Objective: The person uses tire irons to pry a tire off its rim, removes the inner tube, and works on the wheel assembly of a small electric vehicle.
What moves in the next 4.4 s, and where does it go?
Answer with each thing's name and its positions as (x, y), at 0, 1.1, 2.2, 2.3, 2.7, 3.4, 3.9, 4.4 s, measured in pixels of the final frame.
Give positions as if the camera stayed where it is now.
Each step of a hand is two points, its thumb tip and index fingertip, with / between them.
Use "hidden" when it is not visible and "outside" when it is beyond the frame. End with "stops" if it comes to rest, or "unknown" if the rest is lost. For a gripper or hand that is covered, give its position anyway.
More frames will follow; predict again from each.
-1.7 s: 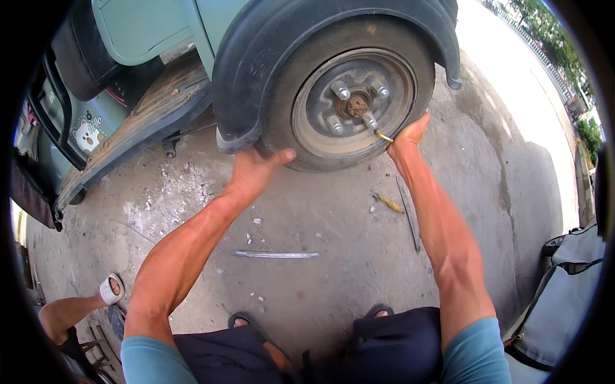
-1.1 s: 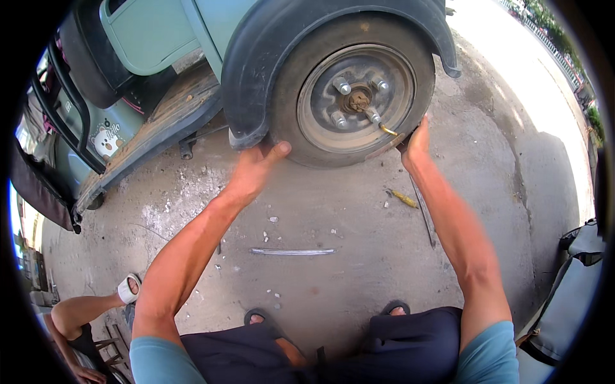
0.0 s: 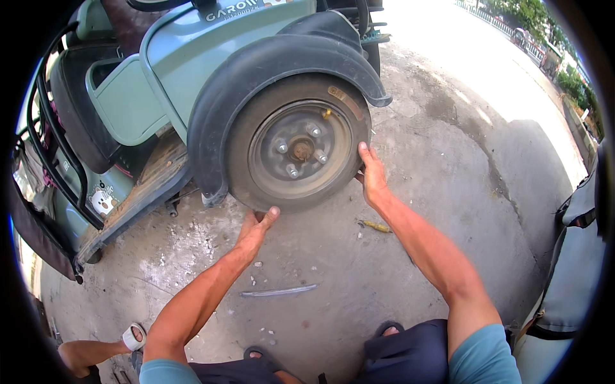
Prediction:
wheel with black rubber tire: (299, 144) (313, 140) (297, 143) (290, 145) (292, 144) (302, 145) (296, 144) (294, 147)
left hand: (278, 208)/(261, 202) (276, 192)/(248, 168) (260, 197)/(246, 174) (252, 196)/(239, 175) (262, 196)/(246, 174) (276, 204)/(261, 189) (276, 204)/(258, 184) (276, 211)/(265, 192)
right hand: (365, 143)/(359, 144) (376, 141)/(370, 153) (342, 174)/(319, 163) (335, 177)/(314, 166) (352, 181)/(331, 173) (373, 156)/(356, 162) (352, 186)/(335, 180) (360, 176)/(343, 167)

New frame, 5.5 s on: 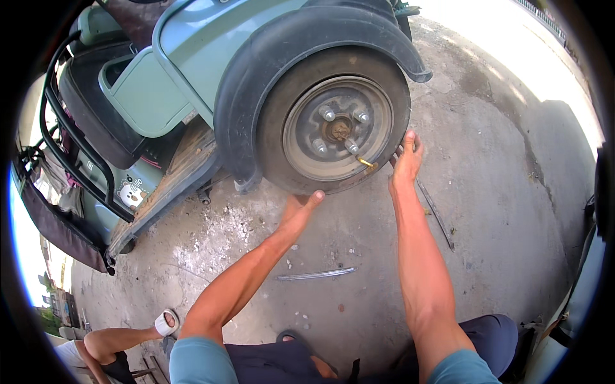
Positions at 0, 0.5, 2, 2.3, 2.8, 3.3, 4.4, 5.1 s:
wheel with black rubber tire: (334, 122) (333, 122) (370, 126) (372, 122) (325, 139) (336, 126) (343, 121) (346, 127)
dark flat tire iron: (436, 213) (436, 213) (436, 213) (436, 213) (436, 213) (436, 213) (434, 223) (367, 27)
shiny curved tire iron: (315, 276) (315, 276) (315, 276) (315, 276) (315, 276) (315, 273) (347, 285) (347, 285)
left hand: (324, 191)/(302, 179) (295, 171)/(270, 161) (300, 155)/(292, 139) (310, 168)/(303, 151) (285, 159)/(267, 139) (283, 150)/(262, 135) (313, 186)/(299, 170) (304, 169)/(282, 148)
right hand: (407, 131)/(406, 135) (378, 150)/(376, 148) (389, 148)/(388, 146) (400, 149)/(395, 149) (339, 279)/(338, 267) (340, 277)/(335, 269) (434, 223)/(437, 215) (412, 12)/(388, 8)

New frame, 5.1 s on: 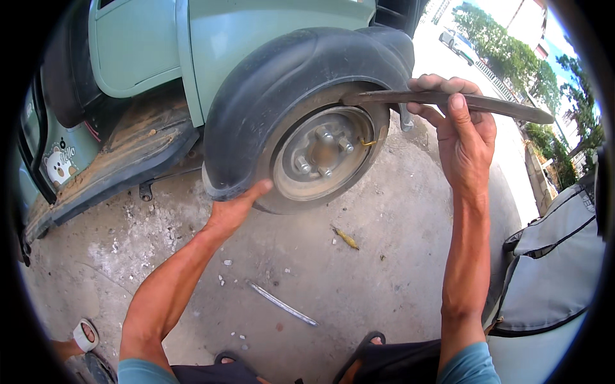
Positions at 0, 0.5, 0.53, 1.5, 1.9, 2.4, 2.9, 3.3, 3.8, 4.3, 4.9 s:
wheel with black rubber tire: (320, 151) (310, 149) (311, 150) (311, 148) (312, 145) (293, 143) (296, 144) (304, 146) (318, 140) (321, 156) (312, 147)
dark flat tire iron: (447, 100) (454, 58) (450, 61) (398, 167) (374, 160) (318, 163) (280, 167) (283, 155) (298, 151) (291, 171) (289, 157)
left hand: (269, 184)/(245, 155) (259, 183)/(238, 162) (259, 183)/(237, 161) (264, 178)/(241, 159) (265, 186)/(237, 159) (252, 187)/(224, 164) (246, 196)/(252, 199) (256, 198)/(244, 190) (279, 197)/(241, 174) (286, 204)/(270, 192) (270, 201)/(250, 194)
right hand: (462, 98)/(445, 83) (376, 76)/(364, 79) (370, 84)/(358, 87) (390, 218)/(395, 170) (370, 205)/(367, 192) (295, 195)/(302, 206) (257, 204)/(272, 216) (273, 231)/(279, 229) (329, 249)/(328, 248) (286, 316)/(276, 307) (280, 296)/(276, 289)

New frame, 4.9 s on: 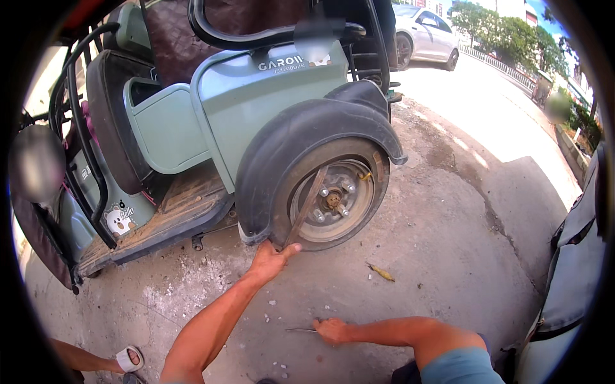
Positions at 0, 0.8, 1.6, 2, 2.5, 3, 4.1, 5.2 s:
wheel with black rubber tire: (331, 196) (329, 192) (320, 195) (317, 195) (315, 195) (333, 196) stops
dark flat tire iron: (306, 208) (292, 200) (276, 200) (273, 201) (277, 203) (320, 199) (328, 289) (328, 289)
shiny curved tire iron: (322, 331) (406, 237) (422, 179) (416, 210) (356, 234) (359, 224) (365, 221) (375, 213)
left hand: (299, 245)/(284, 242) (295, 240)/(273, 228) (285, 238)/(266, 234) (283, 238)/(263, 231) (282, 238)/(260, 230) (305, 240)/(283, 212) (297, 226)/(279, 211) (306, 224)/(280, 204)
right hand: (324, 333)/(320, 326) (389, 235)/(395, 241) (398, 176)/(405, 179) (395, 207)/(394, 214) (353, 226)/(345, 234) (357, 221)/(354, 224) (359, 224)/(358, 220) (368, 217)/(367, 208)

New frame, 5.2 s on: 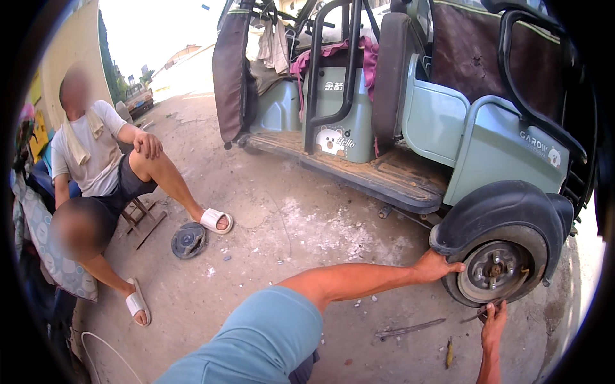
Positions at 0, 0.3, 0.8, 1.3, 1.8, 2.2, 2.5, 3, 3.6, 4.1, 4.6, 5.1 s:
wheel with black rubber tire: (495, 266) (495, 266) (494, 267) (494, 266) (496, 267) (496, 265) (497, 267) (493, 270) (490, 261) (485, 258) stops
shiny curved tire iron: (498, 305) (497, 306) (497, 306) (497, 307) (498, 307) (500, 307) (501, 305) (507, 304) (528, 295) (541, 303) (522, 319) (474, 295)
left hand: (465, 269)/(459, 240) (465, 269)/(459, 239) (464, 269)/(458, 238) (464, 269)/(458, 238) (466, 269)/(459, 240) (465, 269)/(459, 239) (470, 265)/(464, 240) (468, 264)/(461, 236) (458, 256)/(451, 231) (458, 253)/(444, 225) (453, 253)/(440, 223) (453, 253)/(440, 223)
right hand: (490, 304)/(494, 297) (490, 305)/(495, 297) (490, 305)/(495, 297) (490, 305)/(494, 298) (491, 306)/(497, 297) (492, 306)/(499, 296) (494, 306)/(501, 297) (500, 310)/(504, 300) (525, 308)/(530, 304) (539, 301)/(538, 307) (522, 315)/(515, 316) (464, 297)/(463, 295)

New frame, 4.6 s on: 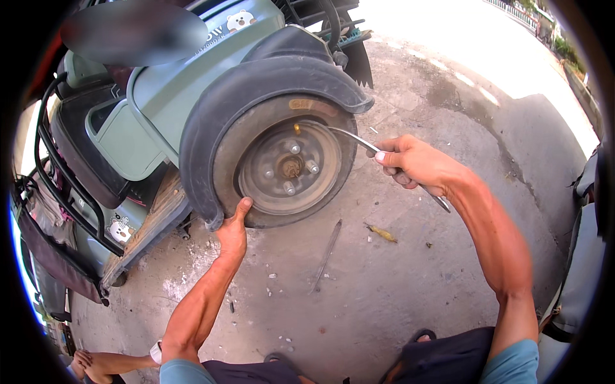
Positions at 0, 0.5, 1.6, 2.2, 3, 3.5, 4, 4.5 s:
wheel with black rubber tire: (285, 161) (289, 161) (284, 162) (295, 160) (317, 157) (313, 155) (312, 152) (308, 166)
shiny curved tire iron: (389, 159) (319, 194) (397, 148) (311, 234) (365, 231) (335, 251) (325, 252) (359, 150)
left hand: (250, 199)/(223, 189) (250, 200)/(224, 189) (255, 207)/(226, 193) (263, 208)/(245, 198) (298, 206)/(270, 183) (287, 215)/(260, 194) (284, 216)/(259, 193) (299, 242)/(286, 221)
right hand: (381, 159)/(377, 165) (310, 208)/(311, 206) (395, 150)/(403, 155) (313, 211)/(313, 220) (364, 222)/(365, 234) (334, 246)/(337, 261) (314, 244)/(315, 248) (361, 161)/(357, 158)

